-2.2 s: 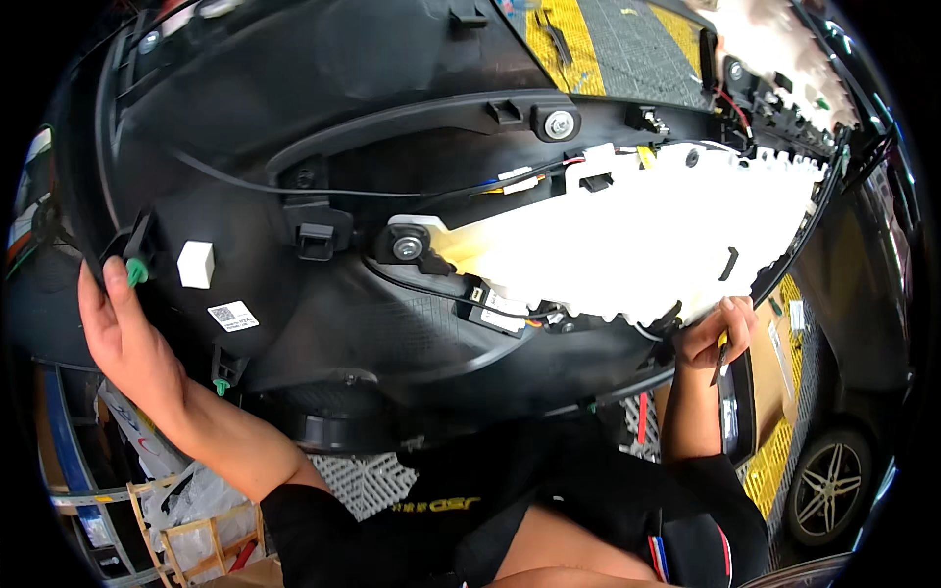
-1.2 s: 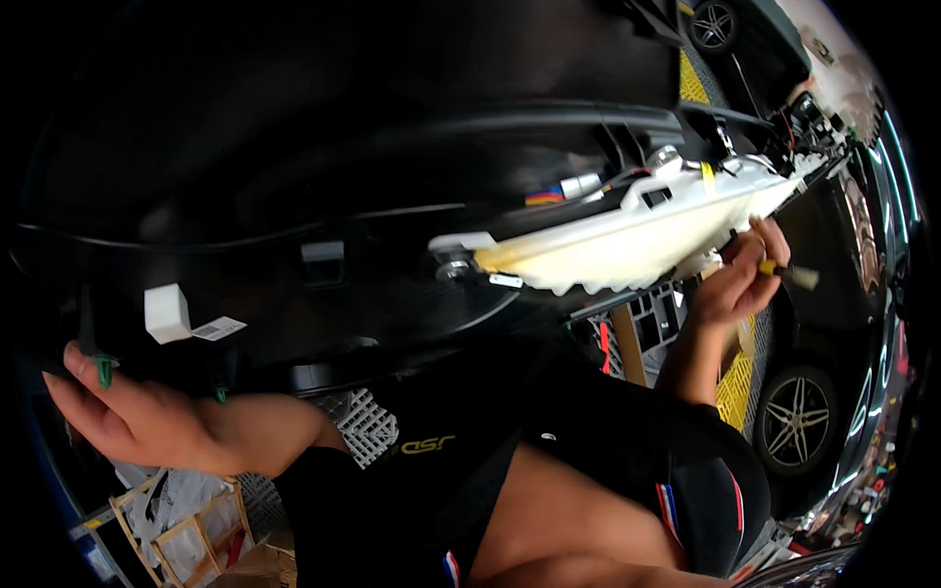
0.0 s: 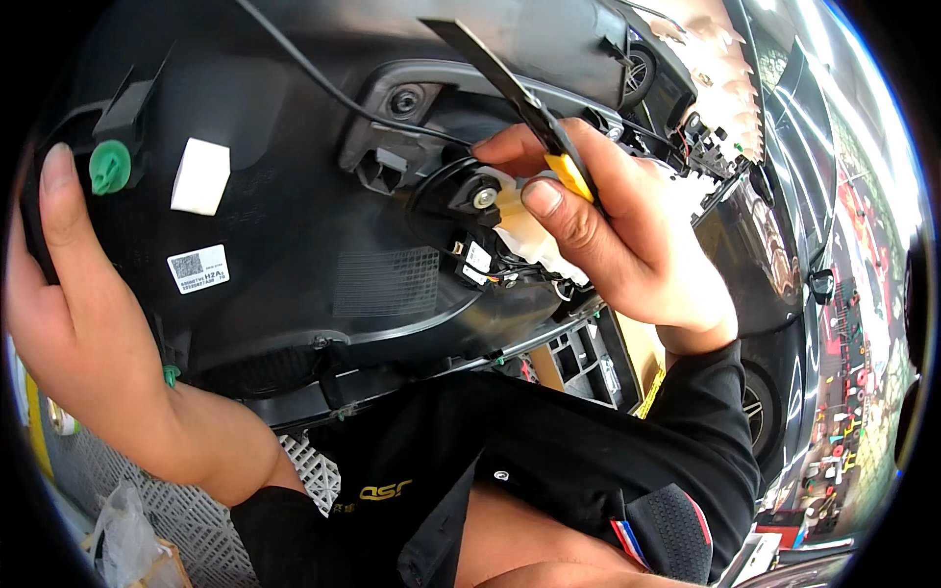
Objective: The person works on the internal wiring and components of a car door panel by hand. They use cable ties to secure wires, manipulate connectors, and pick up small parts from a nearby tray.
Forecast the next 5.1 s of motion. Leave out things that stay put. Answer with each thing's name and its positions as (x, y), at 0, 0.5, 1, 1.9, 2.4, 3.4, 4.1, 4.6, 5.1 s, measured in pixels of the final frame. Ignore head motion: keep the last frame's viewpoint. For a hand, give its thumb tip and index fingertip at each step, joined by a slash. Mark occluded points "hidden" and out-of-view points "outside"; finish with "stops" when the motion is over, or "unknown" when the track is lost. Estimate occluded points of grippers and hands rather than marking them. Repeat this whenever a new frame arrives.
black car door panel: (470, 268) (483, 264) (471, 247) (410, 244) (387, 203) (346, 219) (424, 260) (433, 249) (453, 246)
yellow utility knife: (541, 129) (494, 126) (464, 107) hidden hidden hidden hidden hidden hidden
thin black wire: (404, 126) (345, 130) (297, 123) hidden hidden hidden hidden hidden hidden
right hand: (529, 190)/(503, 156) (491, 174)/(464, 151) (462, 152)/(445, 132) (474, 120)/(455, 118) (570, 416)/(563, 424) (481, 424)/(482, 423) (516, 453)/(524, 451) (516, 429)/(519, 430) (575, 415)/(570, 423)

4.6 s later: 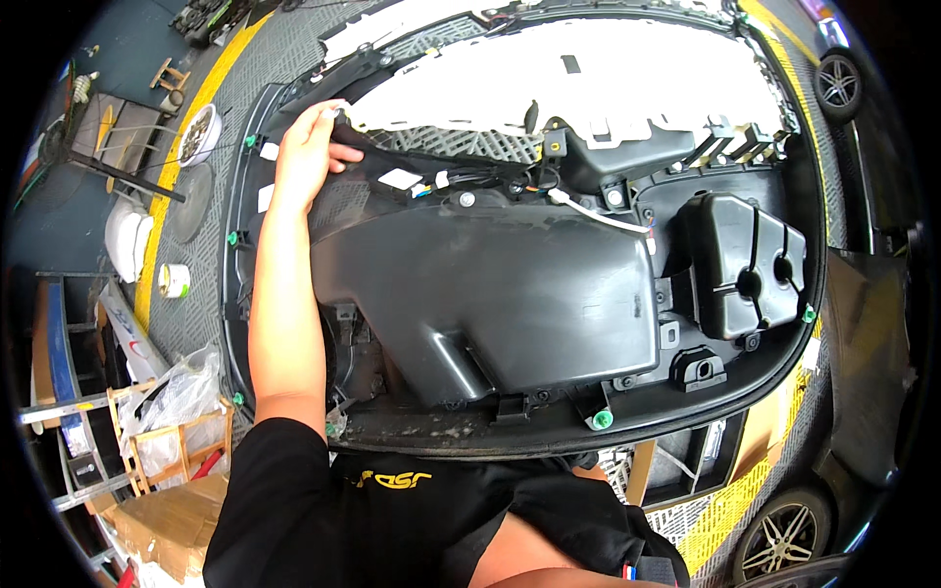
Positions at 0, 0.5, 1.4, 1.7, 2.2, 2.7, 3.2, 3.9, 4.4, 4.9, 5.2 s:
black car door panel: (485, 206) (493, 203) (444, 202) (439, 197) (438, 196) (439, 201) stops
black cable tie: hidden hidden outside (435, 12) (418, 31) (403, 55) (421, 51) (419, 36) (447, 23) (420, 48) (414, 60)
left hand: (329, 109)/(345, 102) (344, 106)/(356, 94) (360, 106)/(376, 83) (360, 108)/(377, 88) (358, 107)/(374, 89) (360, 109)/(375, 91) (360, 109)/(376, 92) (360, 110)/(375, 91) (348, 111)/(358, 94) stops
right hand: (574, 448)/(579, 451) (652, 461)/(643, 467) outside (433, 5)/(437, 8) (414, 37)/(421, 38) (400, 64)/(403, 59) (407, 69)/(420, 65) (408, 45)/(426, 44) (436, 26)/(451, 27) (410, 53)/(424, 50) (406, 64)/(421, 61)

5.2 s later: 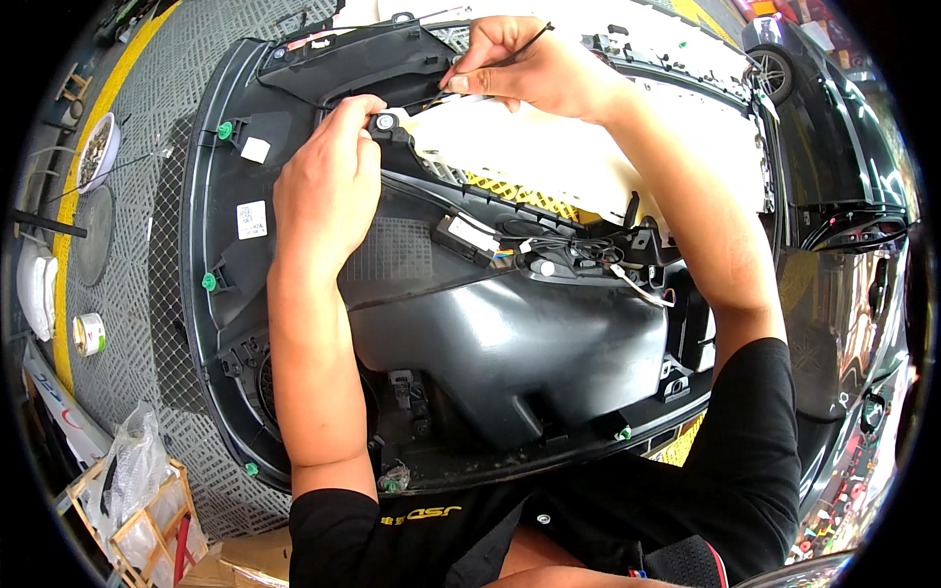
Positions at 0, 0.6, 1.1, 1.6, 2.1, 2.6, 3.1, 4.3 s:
black cable tie: (463, 81) (427, 103) (463, 75) (487, 90) (482, 67) (467, 82) (410, 104) (327, 114)
left hand: (361, 133)/(372, 106) (360, 151)/(371, 108) (364, 151)/(372, 108) (361, 152)/(372, 107) (360, 153)/(370, 109) (360, 148)/(371, 104) (345, 144)/(351, 107) (280, 125)/(278, 96)
right hand: (453, 84)/(471, 84) (418, 108)/(429, 101) (470, 82)/(455, 65) (500, 100)/(491, 81) (512, 57)/(496, 50) (488, 72)/(474, 67) (444, 91)/(433, 87) (433, 92)/(421, 90)

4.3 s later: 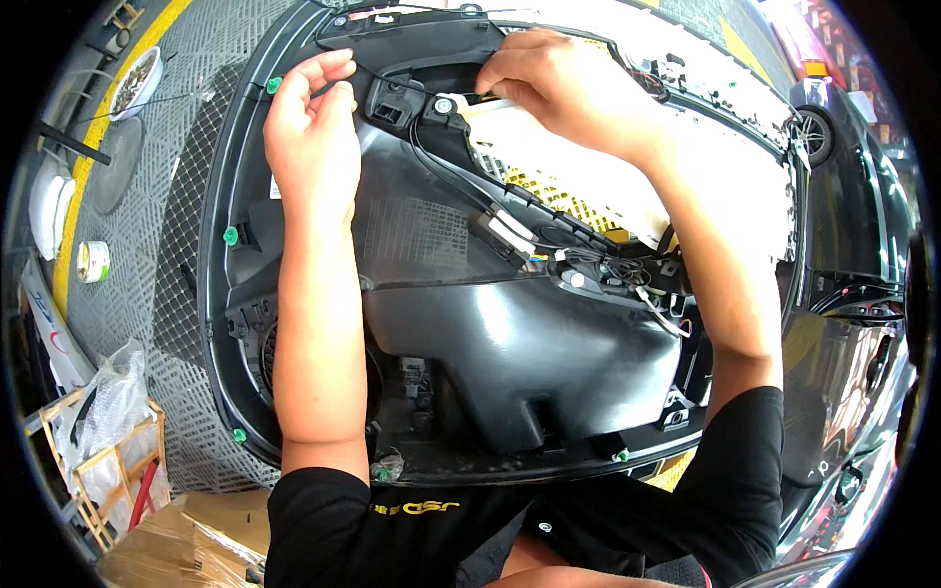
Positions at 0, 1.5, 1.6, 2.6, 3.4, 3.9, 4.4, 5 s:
black cable tie: (394, 82) (405, 83) (404, 84) (374, 38) (393, 52) (405, 58) (393, 78) (395, 55)
left hand: (343, 83)/(347, 54) (347, 78)/(347, 51) (347, 78)/(348, 51) (382, 67)/(371, 48) (383, 81)/(372, 62) (394, 93)/(384, 74) stops
right hand: (504, 85)/(492, 80) (522, 71)/(510, 67) (520, 77)/(508, 72) outside (451, 20)/(437, 16) (461, 30)/(440, 27) (422, 68)/(413, 60) (441, 59)/(423, 50)

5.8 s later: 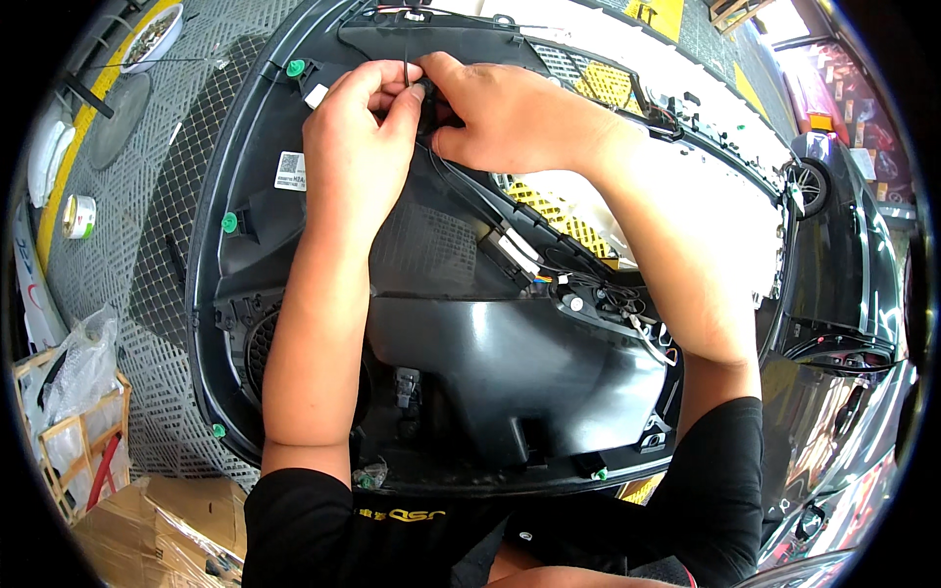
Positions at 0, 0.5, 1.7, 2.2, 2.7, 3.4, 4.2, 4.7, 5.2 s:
black cable tie: (406, 62) (418, 60) (462, 97) (468, 82) (446, 74) (450, 90) (411, 65) (415, 65) (421, 77)
left hand: (416, 87)/(414, 72) (424, 89)/(422, 71) (430, 125)/(446, 90) (447, 98)/(453, 80) (441, 96)/(439, 82) (437, 103)/(425, 80) (405, 81)/(395, 65) (406, 83)/(397, 64) (415, 94)/(413, 81)
right hand: (447, 130)/(439, 78) (466, 123)/(423, 65) (508, 106)/(459, 83) (511, 105)/(470, 77) (498, 100)/(475, 81) (467, 87)/(456, 76) (435, 72)/(424, 61) (439, 69)/(431, 64) (428, 74)/(423, 65)

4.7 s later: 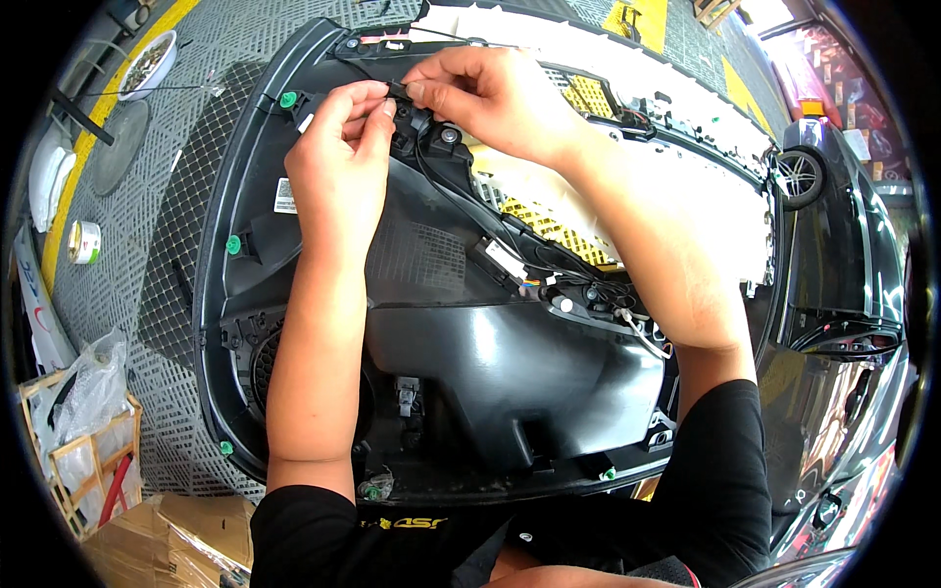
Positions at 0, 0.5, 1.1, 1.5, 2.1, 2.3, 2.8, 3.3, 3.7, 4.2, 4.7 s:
black car door panel: (506, 287) (506, 287) (506, 287) (506, 287) (506, 287) (506, 287) (506, 287) (506, 287) (506, 287) (500, 287) (547, 258)
black cable tie: (397, 88) (403, 100) (412, 88) (438, 76) (403, 100) (348, 121) (363, 114) (328, 109) (337, 100) (314, 118) (278, 118)
thin black wire: hidden hidden hidden (436, 119) (423, 124) (422, 124) (419, 123) (417, 122) (417, 122) hidden hidden
left hand: (390, 106)/(380, 89) (399, 117)/(397, 104) (425, 122)/(408, 109) (415, 136)/(402, 129) (396, 146)/(397, 130) (397, 145)/(389, 125) (407, 140)/(390, 132) (372, 127)/(369, 100) (381, 131)/(384, 111) (365, 135)/(372, 106) (340, 94)/(339, 77)
right hand: (419, 91)/(412, 86) (408, 97)/(405, 88) (416, 67)/(405, 80) (452, 5)/(438, 25) (430, 16)/(412, 38) (416, 112)/(392, 111) (379, 105)/(375, 104) (458, 73)/(437, 67) (478, 118)/(458, 117) (673, 53)/(633, 28) (679, 468)/(679, 464)

